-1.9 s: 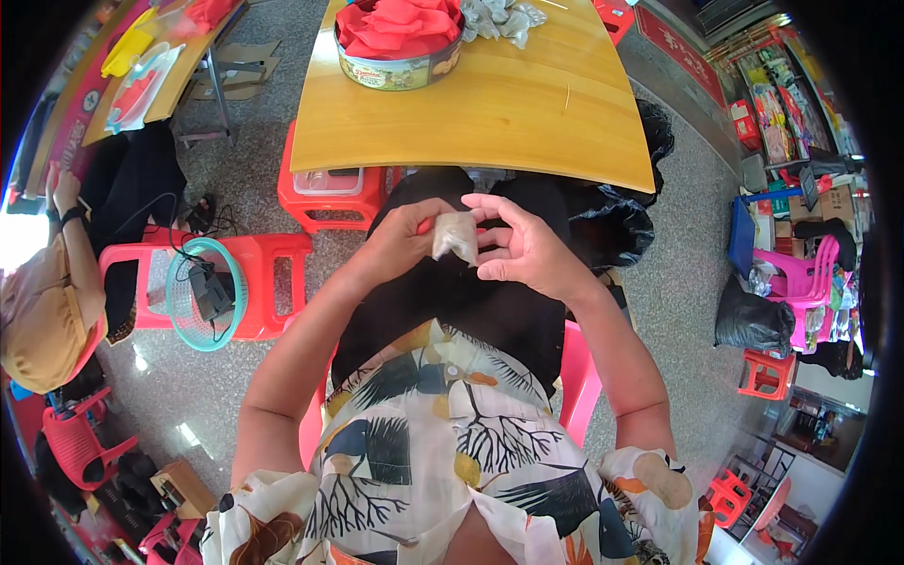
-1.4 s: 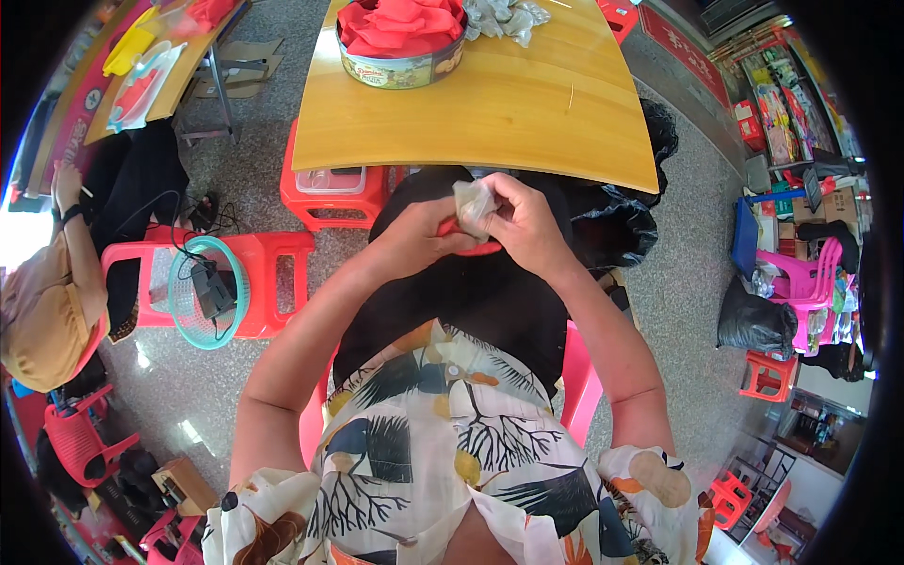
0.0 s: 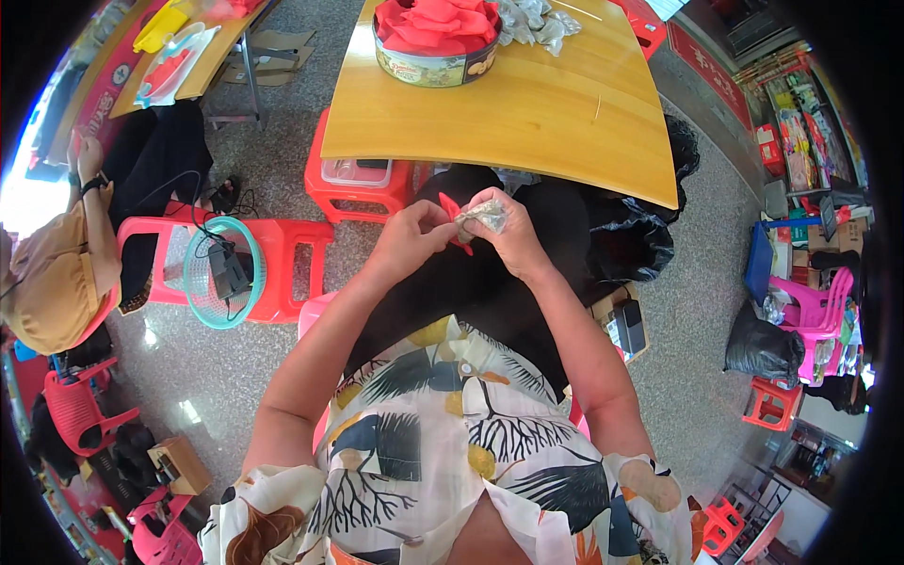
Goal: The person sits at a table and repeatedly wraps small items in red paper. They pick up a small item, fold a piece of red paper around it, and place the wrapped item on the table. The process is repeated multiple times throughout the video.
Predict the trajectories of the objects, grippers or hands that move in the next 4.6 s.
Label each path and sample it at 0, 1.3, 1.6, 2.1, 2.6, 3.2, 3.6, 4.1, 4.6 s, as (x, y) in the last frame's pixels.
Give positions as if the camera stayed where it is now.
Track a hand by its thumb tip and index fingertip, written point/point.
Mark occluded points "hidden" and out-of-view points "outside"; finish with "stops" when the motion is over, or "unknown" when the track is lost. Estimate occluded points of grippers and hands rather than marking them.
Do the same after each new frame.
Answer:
small translucent whitish packet: (484, 216) (470, 224) (472, 232) (471, 228) (470, 238) (459, 263) (448, 270) (443, 270) (450, 267)
left hand: (452, 229)/(443, 226) (452, 213)/(451, 224) (457, 221)/(456, 229) (463, 227)/(470, 228) (462, 237)/(466, 238) (463, 246)/(453, 242) (460, 241)/(453, 231) (463, 246)/(459, 226) (467, 243)/(462, 223)
right hand: (462, 224)/(470, 211) (470, 228)/(472, 212) (474, 233)/(470, 218) (474, 233)/(481, 223) (469, 246)/(478, 230) (472, 254)/(480, 244) (468, 253)/(471, 239) (480, 248)/(484, 242) (490, 239)/(494, 232)

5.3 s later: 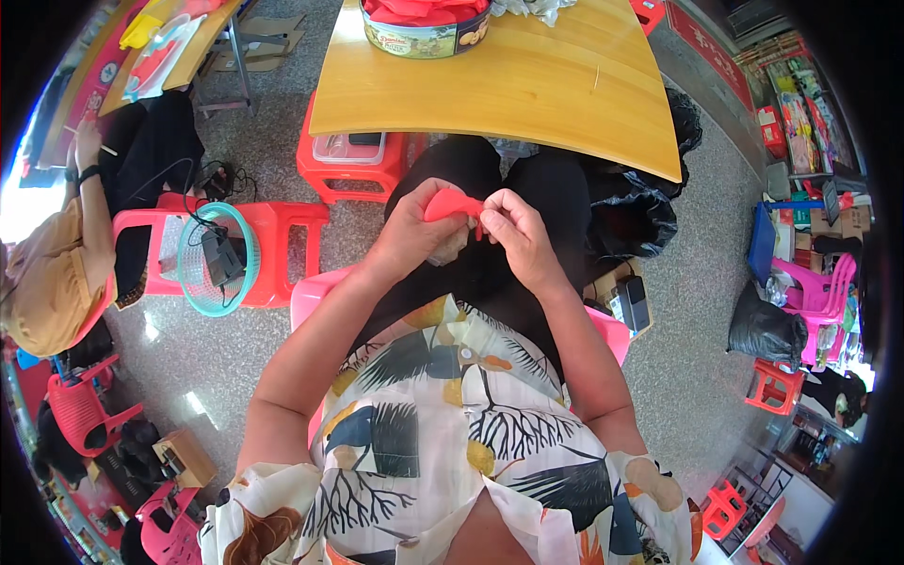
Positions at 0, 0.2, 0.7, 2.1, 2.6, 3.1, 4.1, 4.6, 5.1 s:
red paper piece: (452, 205) (449, 201) (441, 208) (449, 235) (443, 230) (442, 207) (434, 222) (431, 226) (443, 223)
small translucent whitish packet: (449, 244) (446, 243) (445, 249) (472, 218) (474, 199) (467, 203) (452, 208) (454, 214) (463, 220)
left hand: (466, 219)/(461, 202) (460, 213)/(455, 201) (455, 216)/(453, 209) (446, 207)/(447, 209) (443, 190)/(443, 195) (448, 220)/(434, 213) (435, 233)/(424, 222) (430, 228)/(428, 231) (438, 218)/(439, 221)
right hand: (482, 217)/(486, 221) (481, 221)/(488, 218) (468, 229)/(466, 213) (458, 233)/(460, 221) (453, 217)/(451, 217) (454, 210)/(452, 202) (445, 221)/(443, 211) (443, 224)/(445, 214) (451, 229)/(454, 216)

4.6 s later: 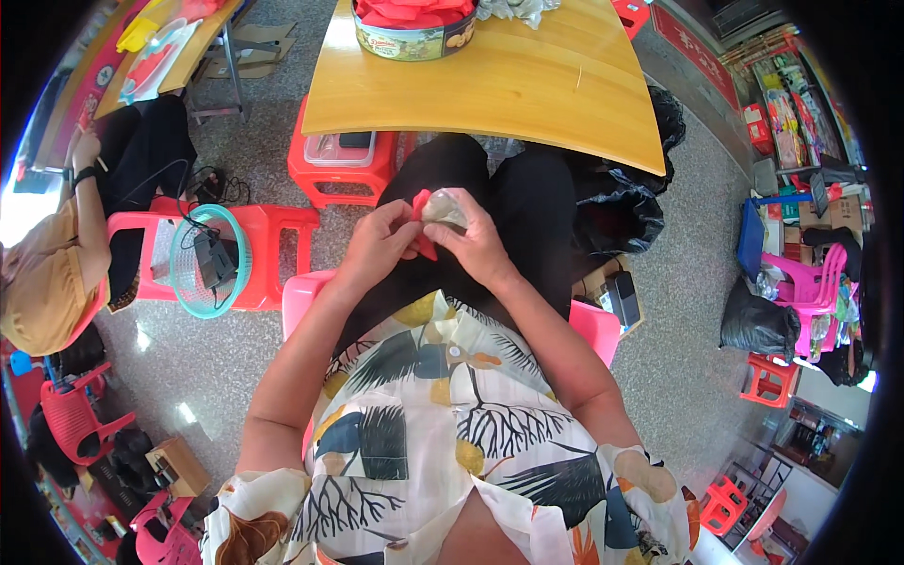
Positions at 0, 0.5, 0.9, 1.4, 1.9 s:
red paper piece: (421, 222) (432, 218) (441, 215) (456, 202) (451, 186)
small translucent whitish packet: (444, 209) (452, 215) (460, 215) (471, 222) (450, 229)
left hand: (420, 224)/(418, 227) (428, 214)/(428, 217) (436, 211)/(439, 217) (447, 220)/(447, 223) (439, 201)/(435, 202)
right hand: (433, 219)/(434, 209) (440, 223)/(443, 211) (453, 215)/(454, 203) (454, 224)/(456, 211) (457, 213)/(453, 205)

